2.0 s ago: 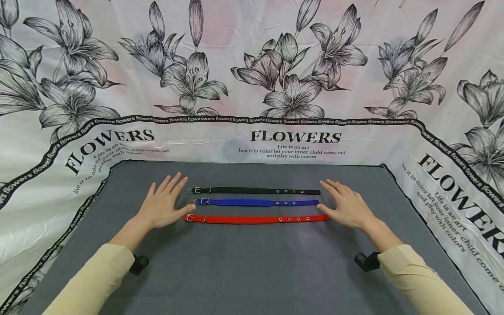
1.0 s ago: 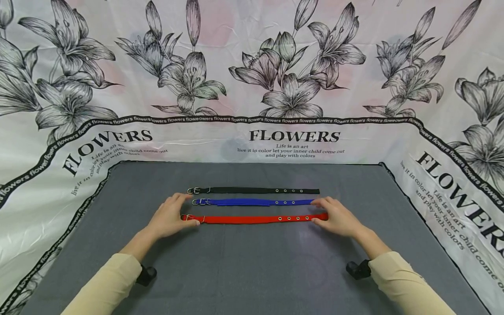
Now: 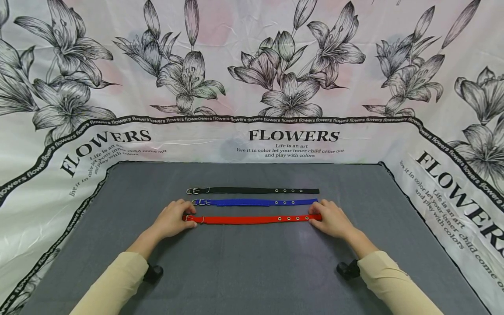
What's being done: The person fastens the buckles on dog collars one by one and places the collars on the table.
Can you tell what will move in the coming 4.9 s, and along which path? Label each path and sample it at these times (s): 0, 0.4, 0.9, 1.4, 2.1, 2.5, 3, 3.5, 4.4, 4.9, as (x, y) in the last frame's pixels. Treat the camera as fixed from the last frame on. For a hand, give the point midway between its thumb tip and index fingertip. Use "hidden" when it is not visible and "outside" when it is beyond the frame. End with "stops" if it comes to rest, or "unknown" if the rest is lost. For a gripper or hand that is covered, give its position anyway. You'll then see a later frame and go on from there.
red dog collar: (252, 220) (252, 220) (252, 218) (252, 207) (252, 202) (252, 203) (252, 214) (254, 224) (255, 247) (254, 247)
left hand: (200, 219) (199, 221) (198, 217) (197, 211) (195, 197) (196, 190) (203, 188) (206, 186) (227, 189) (232, 190)
right hand: (314, 217) (314, 218) (313, 216) (315, 208) (316, 199) (318, 190) (313, 184) (304, 182) (282, 192) (277, 196)

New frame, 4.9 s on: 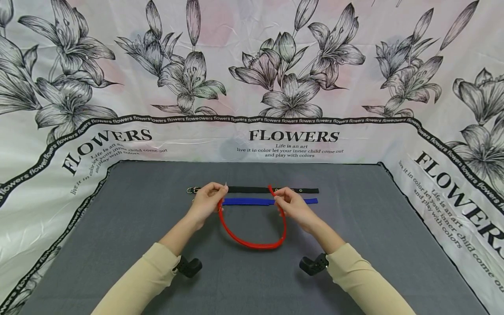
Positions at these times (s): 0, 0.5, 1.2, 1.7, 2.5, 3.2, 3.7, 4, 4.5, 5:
left hand: (232, 189) (241, 190) (249, 194) (250, 196) (250, 198) (251, 197) (248, 195) (252, 199) (252, 198) (252, 193)
right hand: (278, 196) (269, 199) (262, 203) (259, 204) (260, 203) (259, 201) (260, 202) (260, 202) (260, 199) (259, 197)

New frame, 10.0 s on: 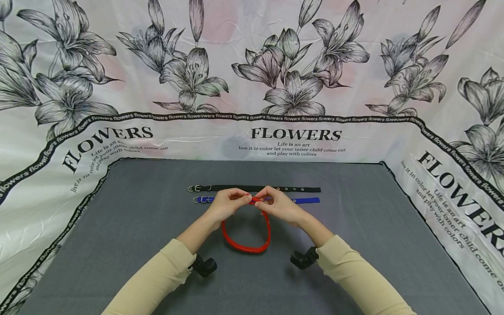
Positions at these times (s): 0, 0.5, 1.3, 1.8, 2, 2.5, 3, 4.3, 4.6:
red dog collar: (249, 249) (251, 247) (251, 239) (251, 241) (252, 242) (251, 242) stops
left hand: (256, 196) (254, 193) (244, 185) (249, 188) (250, 188) (248, 189) (247, 188) (253, 199) (255, 201)

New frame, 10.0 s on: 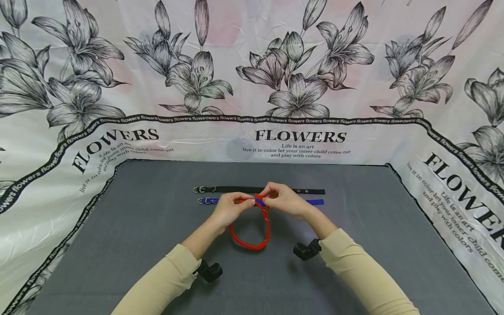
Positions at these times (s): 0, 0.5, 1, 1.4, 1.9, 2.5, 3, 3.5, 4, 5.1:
red dog collar: (248, 246) (244, 247) (245, 246) (246, 246) (246, 247) (247, 248) (244, 238) (240, 235) (236, 240) (201, 245)
left hand: (259, 199) (256, 199) (254, 199) (256, 199) (255, 199) (255, 200) (246, 192) (239, 193) (232, 203) (198, 209)
right hand: (266, 199) (262, 202) (262, 198) (264, 201) (263, 202) (261, 204) (258, 205) (260, 205) (254, 209) (222, 215)

